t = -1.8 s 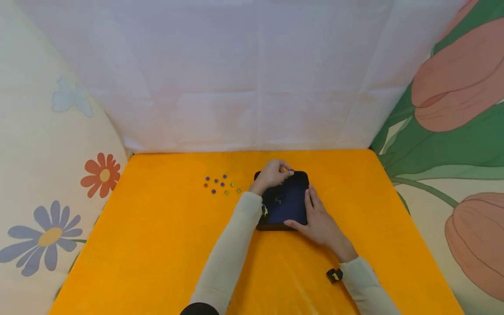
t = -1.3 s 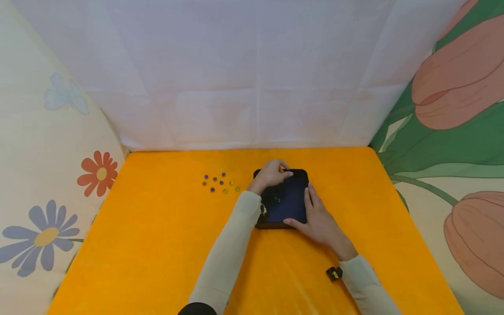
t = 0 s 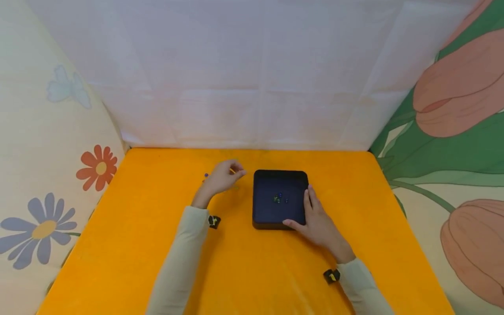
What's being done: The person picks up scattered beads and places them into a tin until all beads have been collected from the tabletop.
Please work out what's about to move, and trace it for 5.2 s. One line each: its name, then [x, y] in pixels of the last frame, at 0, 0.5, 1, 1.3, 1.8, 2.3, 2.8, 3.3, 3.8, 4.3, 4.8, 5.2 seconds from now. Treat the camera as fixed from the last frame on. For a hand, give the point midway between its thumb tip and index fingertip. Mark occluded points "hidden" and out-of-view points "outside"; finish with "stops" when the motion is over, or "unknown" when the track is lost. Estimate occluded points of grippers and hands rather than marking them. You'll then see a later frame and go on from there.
blue glass bead: [213, 188] [213, 188] [213, 188] [213, 188] [212, 188] [213, 187] [214, 187] [217, 185] [229, 180] [245, 174] [265, 170] [277, 171]
left hand: [236, 172] [213, 180] [205, 187] [205, 188] [205, 189] [205, 188] [205, 189] [209, 187] [220, 182] [237, 176] [254, 173] [265, 174]

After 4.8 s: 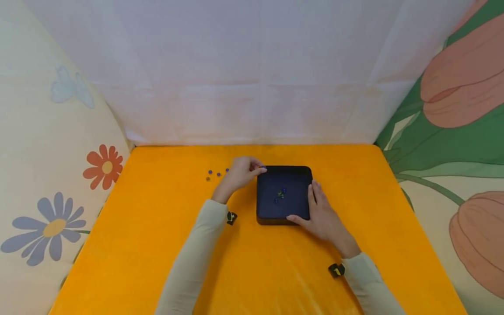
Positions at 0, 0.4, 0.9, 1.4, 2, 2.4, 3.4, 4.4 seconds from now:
blue glass bead: [264, 167] [275, 168] [282, 166] [292, 169] [291, 183] [290, 199] [290, 199] hidden
left hand: [256, 170] [268, 170] [277, 168] [286, 171] [284, 170] [279, 166] [230, 178] [199, 179]

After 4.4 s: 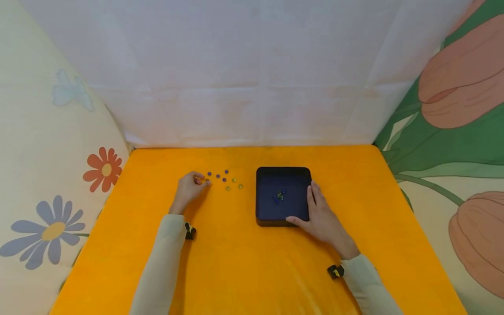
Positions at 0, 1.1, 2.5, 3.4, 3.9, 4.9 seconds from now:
blue glass bead: [207, 181] [209, 181] [232, 175] [270, 168] [280, 169] [294, 170]
left hand: [198, 181] [200, 182] [226, 175] [262, 170] [273, 170] [287, 170]

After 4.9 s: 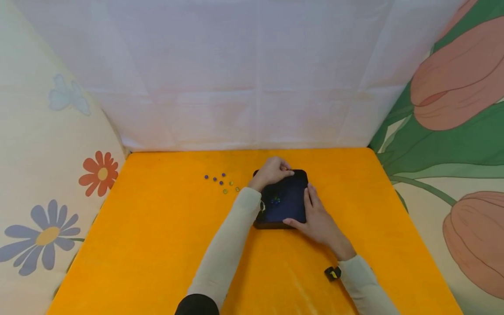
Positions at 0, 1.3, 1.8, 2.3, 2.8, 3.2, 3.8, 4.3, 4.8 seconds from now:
blue glass bead: [291, 171] [284, 214] [284, 214] [284, 214] hidden hidden hidden hidden hidden
left hand: [284, 172] [259, 167] [232, 169] [206, 170] [200, 175] stops

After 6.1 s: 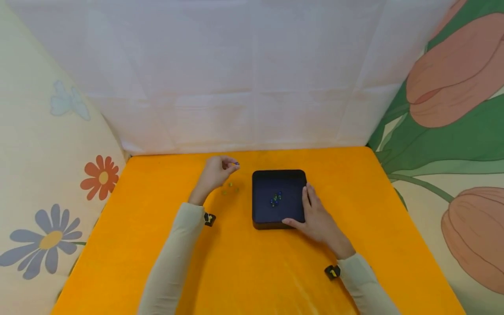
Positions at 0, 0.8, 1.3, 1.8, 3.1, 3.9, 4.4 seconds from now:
blue glass bead: [237, 164] [264, 164] [278, 166] [285, 170] [269, 206] stops
left hand: [230, 166] [257, 166] [272, 168] [281, 171] [270, 166] [236, 166] [217, 169]

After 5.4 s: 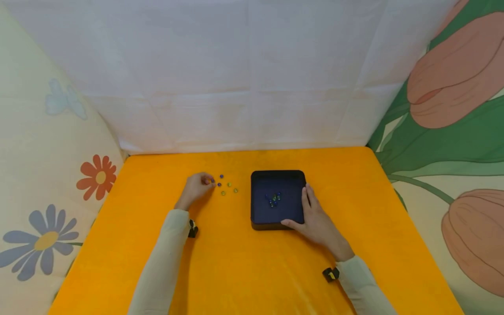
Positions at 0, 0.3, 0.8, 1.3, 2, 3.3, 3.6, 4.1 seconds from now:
blue glass bead: [213, 181] [213, 181] [213, 182] [213, 181] [211, 180] [247, 166] [258, 166] [276, 167]
left hand: [206, 181] [206, 182] [206, 182] [205, 182] [204, 181] [242, 169] [253, 168] [270, 170]

